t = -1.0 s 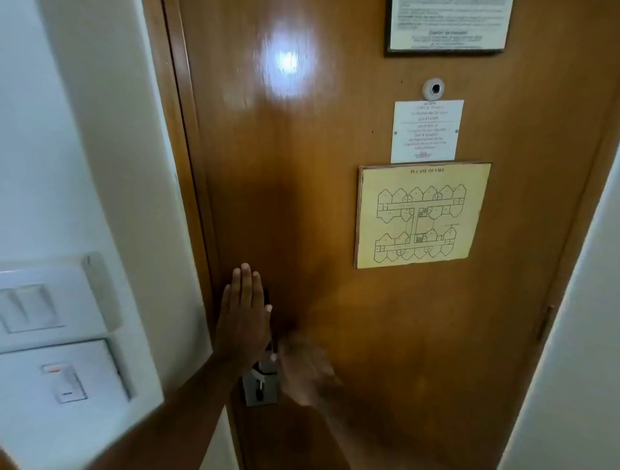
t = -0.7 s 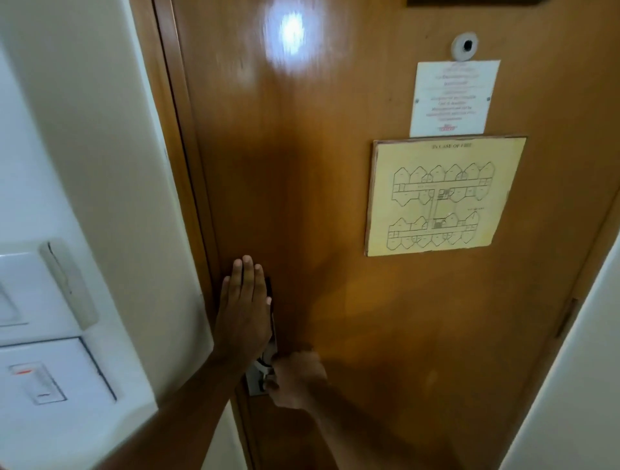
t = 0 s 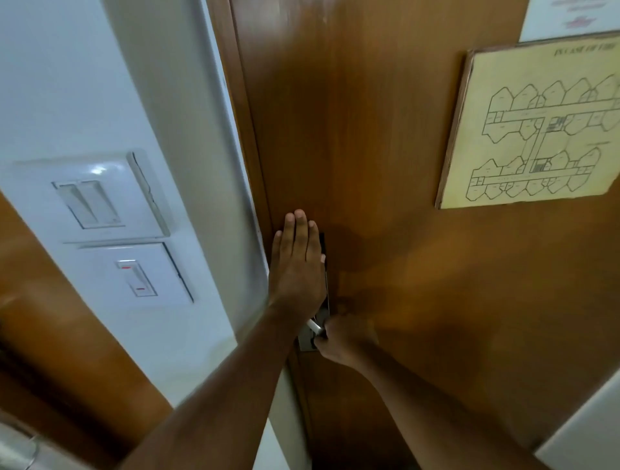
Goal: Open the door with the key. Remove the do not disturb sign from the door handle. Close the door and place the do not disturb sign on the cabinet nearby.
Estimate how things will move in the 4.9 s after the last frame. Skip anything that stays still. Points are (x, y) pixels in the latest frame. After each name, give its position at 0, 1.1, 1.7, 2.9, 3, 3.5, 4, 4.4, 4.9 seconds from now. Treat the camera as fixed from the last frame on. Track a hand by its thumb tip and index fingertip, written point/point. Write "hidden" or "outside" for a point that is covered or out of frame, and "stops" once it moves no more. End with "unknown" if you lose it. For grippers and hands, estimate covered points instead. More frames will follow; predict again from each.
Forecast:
brown wooden room door: (446, 213) outside hidden hidden hidden (501, 265) (450, 221) (433, 215) (440, 228)
white do not disturb sign: hidden outside outside outside (352, 449) (201, 341) (196, 329) (198, 322) (202, 325)
left hand: (320, 253)/(305, 221) outside outside (399, 420)/(409, 432) (334, 387)/(340, 389) (173, 314)/(185, 311) (155, 316)/(170, 300) (160, 314)/(169, 299) (169, 312)/(174, 302)

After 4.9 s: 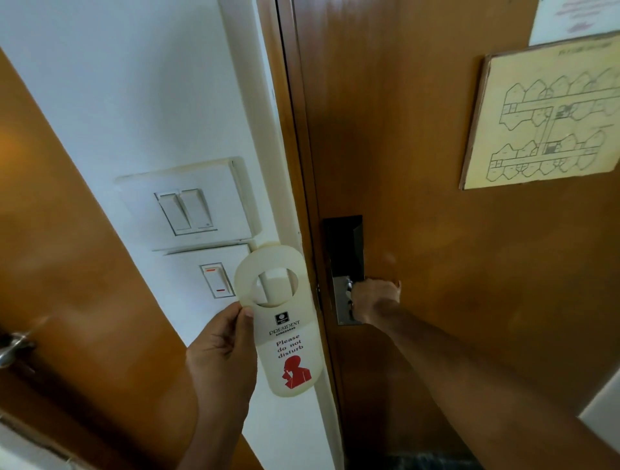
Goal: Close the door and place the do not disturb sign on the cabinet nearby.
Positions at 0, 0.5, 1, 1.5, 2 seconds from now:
white do not disturb sign: (281, 321) (362, 366) outside outside outside
left hand: (247, 311)/(259, 300) (314, 345)/(302, 340) outside outside outside
right hand: (361, 303)/(365, 307) outside/(444, 378) outside unknown

